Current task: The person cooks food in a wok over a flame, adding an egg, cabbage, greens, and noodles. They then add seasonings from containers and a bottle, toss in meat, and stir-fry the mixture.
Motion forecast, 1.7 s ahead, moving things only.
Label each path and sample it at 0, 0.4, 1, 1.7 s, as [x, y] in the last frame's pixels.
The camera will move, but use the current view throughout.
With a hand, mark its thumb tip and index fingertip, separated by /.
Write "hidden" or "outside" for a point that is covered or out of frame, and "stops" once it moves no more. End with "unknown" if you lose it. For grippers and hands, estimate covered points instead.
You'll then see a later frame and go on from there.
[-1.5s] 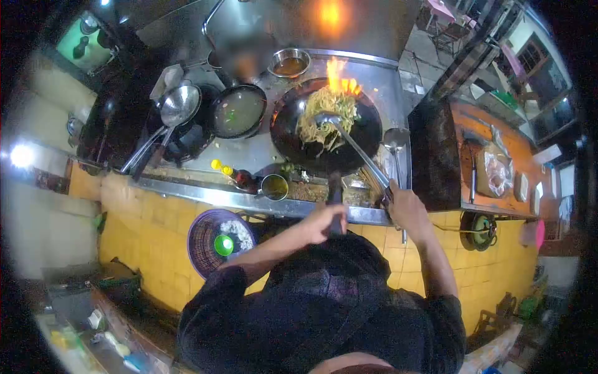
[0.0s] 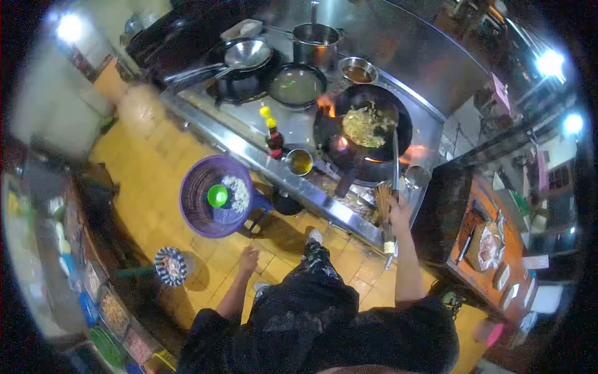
left hand: [260, 254]/[257, 250] [231, 329]/[232, 331] [281, 344]/[284, 344] [237, 370]/[241, 366]
right hand: [390, 197]/[389, 196] [359, 191]/[369, 183] [122, 322]/[119, 322] [97, 288]/[97, 286]

